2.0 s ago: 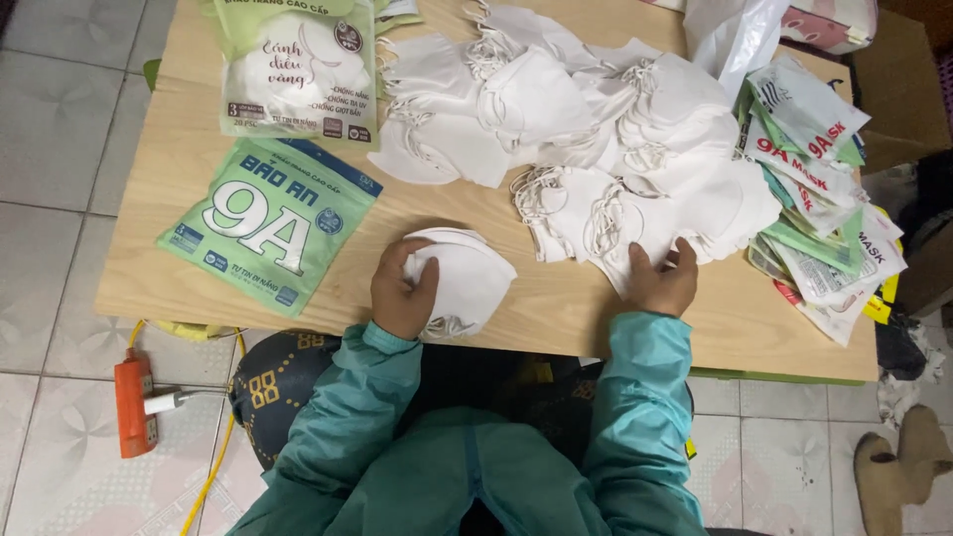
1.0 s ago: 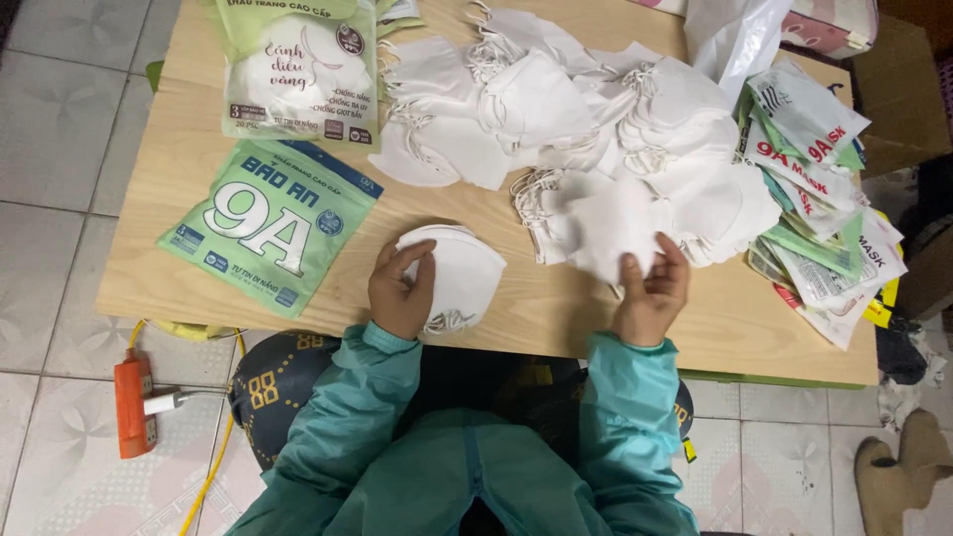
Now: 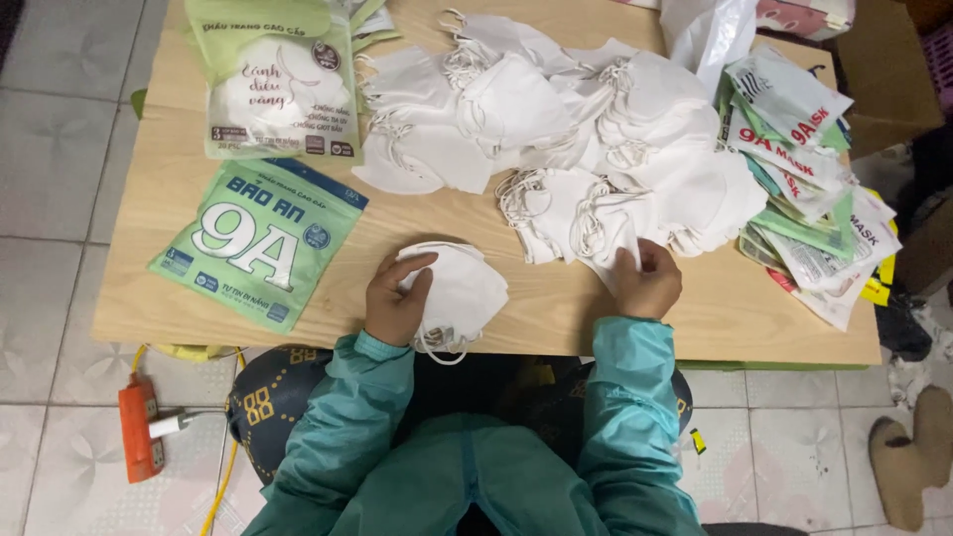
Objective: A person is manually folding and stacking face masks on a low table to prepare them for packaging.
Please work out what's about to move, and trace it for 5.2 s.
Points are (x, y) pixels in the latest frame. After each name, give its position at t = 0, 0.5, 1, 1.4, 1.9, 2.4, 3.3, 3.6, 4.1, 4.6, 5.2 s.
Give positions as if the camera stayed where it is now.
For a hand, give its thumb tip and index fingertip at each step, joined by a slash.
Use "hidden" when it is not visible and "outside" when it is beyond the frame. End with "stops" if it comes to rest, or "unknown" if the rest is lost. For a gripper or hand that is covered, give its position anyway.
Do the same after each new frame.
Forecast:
stack of white face masks: (457, 292) (466, 294) (460, 301) (463, 306) (481, 287) (491, 304) (482, 278) (484, 282) (482, 283) (486, 286) (488, 288)
single white face mask: (619, 235) (470, 293) hidden hidden hidden hidden hidden hidden hidden hidden hidden
left hand: (428, 273)/(434, 255) (437, 268)/(432, 256) (433, 269)/(441, 259) (446, 329)/(455, 277) (488, 308)/(470, 227) (490, 314)/(488, 252) (469, 257)/(459, 247) (466, 256)/(460, 248) (456, 256)/(455, 251) (466, 257)/(464, 256) (464, 259)/(462, 257)
right hand: (618, 252)/(650, 243) (511, 290)/(516, 272) (501, 305)/(504, 279) (485, 328)/(506, 265) (491, 315)/(504, 278) (499, 316)/(506, 289) (525, 298)/(518, 273) (525, 298)/(526, 265) (522, 301)/(519, 277) (527, 296)/(525, 272) (534, 295)/(527, 272)

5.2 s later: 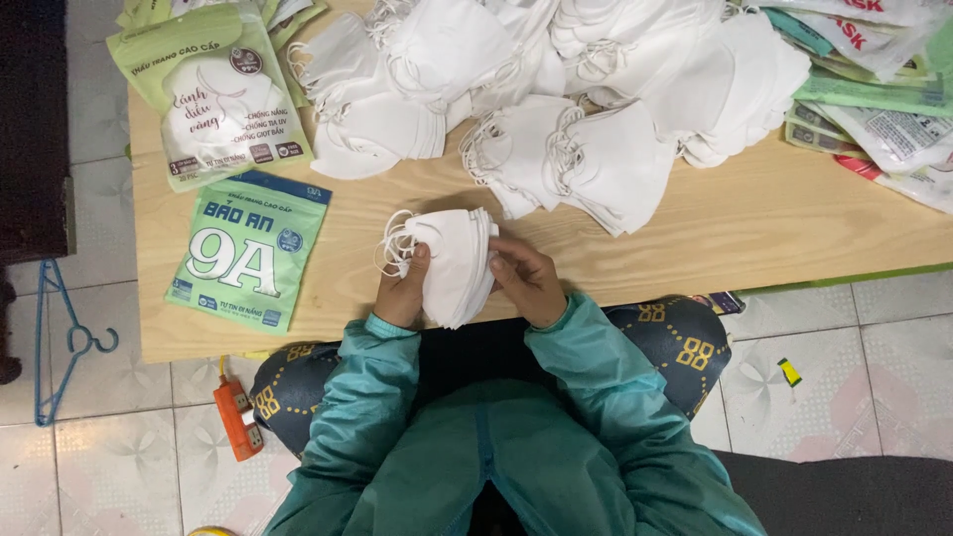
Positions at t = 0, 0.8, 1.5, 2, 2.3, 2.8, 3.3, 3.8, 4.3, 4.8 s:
left hand: (419, 242)/(426, 238) (421, 246)/(426, 237) (422, 246)/(425, 240) (415, 247)/(424, 239) (421, 248)/(425, 237) (421, 249)/(425, 237) (422, 246)/(428, 235) (424, 244)/(432, 235) (476, 270)/(426, 255) (449, 260)/(424, 235)
right hand: (497, 261)/(487, 239) (497, 261)/(486, 239) (496, 263)/(493, 228) (493, 265)/(483, 239) (483, 278)/(485, 244) (487, 273)/(485, 240) (489, 272)/(484, 244) (492, 266)/(486, 237) (480, 269)/(502, 216) (487, 257)/(494, 212)

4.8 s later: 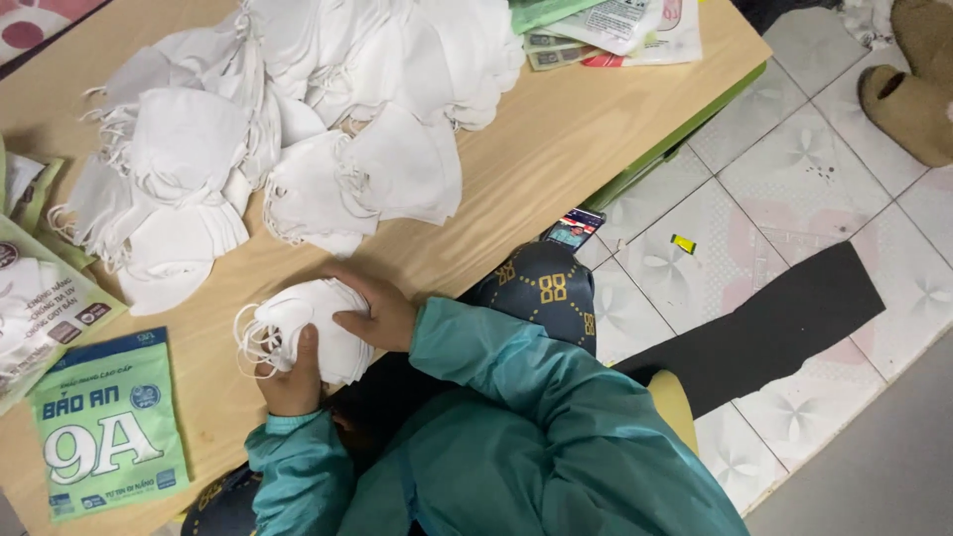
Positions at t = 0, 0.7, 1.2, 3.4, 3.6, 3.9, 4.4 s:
stack of white face masks: (310, 329) (300, 319) (309, 314) (332, 338) (329, 339) (250, 362) (283, 348)
white 9A MASK bag with dark lettering: (610, 24) (610, 24) (610, 24) hidden hidden (387, 151) (302, 292)
left hand: (319, 330)/(285, 319) (328, 338)/(287, 314) (320, 321)/(301, 315) (340, 364)/(323, 343) (336, 366)/(315, 342) (266, 378)/(258, 363) (281, 369)/(257, 358)
right hand: (340, 312)/(324, 269) (342, 309)/(331, 290) (494, 93)/(489, 65) unknown

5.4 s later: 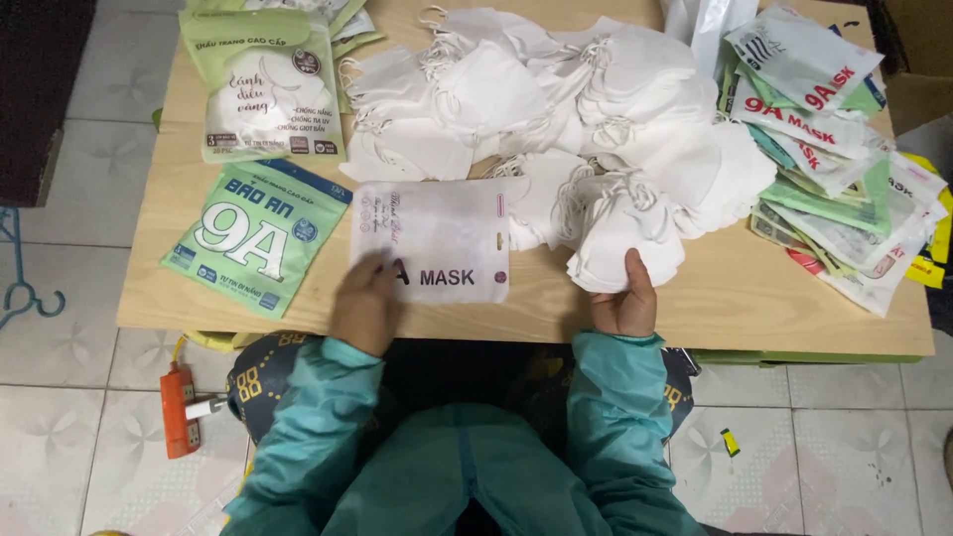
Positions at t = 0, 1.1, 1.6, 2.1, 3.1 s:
stack of white face masks: (625, 238) (477, 284) (473, 290) (460, 290) (455, 292)
white 9A MASK bag with dark lettering: (432, 241) (395, 255) (387, 266) (385, 266) (366, 283)
left hand: (392, 296)/(397, 273) (457, 280)/(452, 265) (458, 290)/(447, 273) (449, 287)/(435, 275) (447, 298)/(445, 308)
right hand: (639, 247)/(627, 235) (506, 278)/(495, 268) (482, 283)/(487, 262) (465, 278)/(465, 258) (455, 300)/(458, 280)

